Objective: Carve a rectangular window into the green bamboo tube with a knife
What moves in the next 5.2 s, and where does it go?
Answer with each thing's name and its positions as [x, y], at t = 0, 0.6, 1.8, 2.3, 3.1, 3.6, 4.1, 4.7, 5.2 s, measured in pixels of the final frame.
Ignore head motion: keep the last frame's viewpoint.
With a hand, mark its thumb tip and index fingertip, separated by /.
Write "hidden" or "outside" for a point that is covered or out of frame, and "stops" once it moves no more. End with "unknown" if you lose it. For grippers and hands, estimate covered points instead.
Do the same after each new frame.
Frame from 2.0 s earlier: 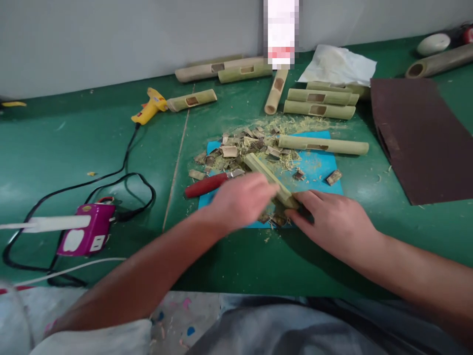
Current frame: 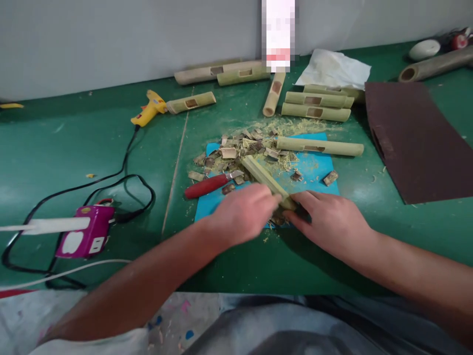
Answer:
left hand: [267, 189]/[267, 191] [265, 184]/[268, 181] [269, 187]/[276, 182] [261, 175]/[269, 169] [261, 181]/[270, 175] [266, 185]/[272, 180] [261, 176]/[268, 174] [262, 181]/[270, 176] [270, 192]/[279, 186]

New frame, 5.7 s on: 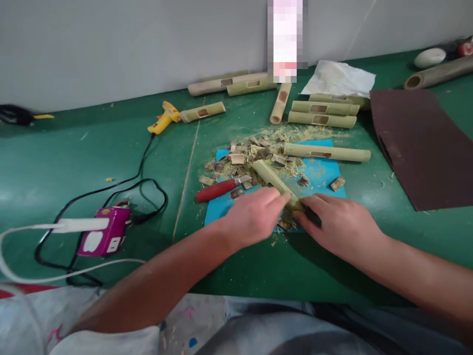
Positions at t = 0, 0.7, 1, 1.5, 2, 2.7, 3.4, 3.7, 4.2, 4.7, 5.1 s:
left hand: [269, 187]/[277, 182] [270, 188]/[279, 182] [269, 186]/[276, 180] [274, 191]/[282, 186] [268, 182]/[274, 178] [272, 187]/[279, 185] [274, 191]/[282, 185] [264, 175]/[270, 170] [273, 185]/[280, 179] [271, 186]/[279, 180] [267, 176]/[272, 173]

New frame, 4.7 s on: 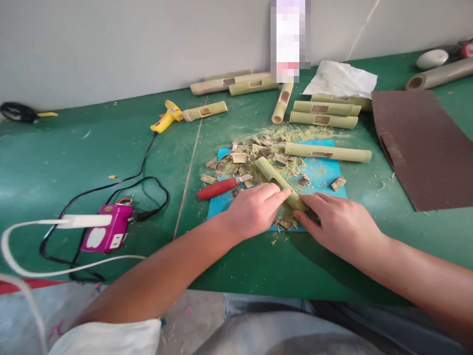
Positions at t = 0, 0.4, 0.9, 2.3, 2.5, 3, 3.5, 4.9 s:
left hand: [273, 185]/[281, 179] [268, 176]/[273, 172] [268, 173]/[273, 171] [279, 194]/[287, 187] [280, 194]/[287, 187] [276, 183]/[283, 178] stops

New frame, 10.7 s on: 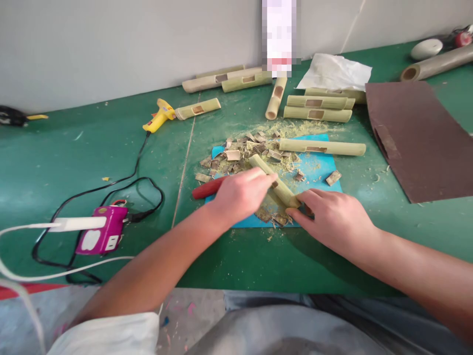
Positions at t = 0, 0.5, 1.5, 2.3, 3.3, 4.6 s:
small brown sandpaper piece: [387, 139] [387, 139] [387, 139] [389, 133] [394, 131] [253, 192]
left hand: [268, 184]/[275, 177] [266, 181]/[273, 175] [256, 168]/[261, 163] [257, 178]/[262, 174] [256, 178]/[263, 175] [270, 190]/[266, 181]
right hand: [294, 208]/[303, 208] [294, 209]/[303, 208] [293, 208]/[303, 206] [379, 134]/[388, 133] [387, 137]/[388, 139] [270, 204]/[265, 196]

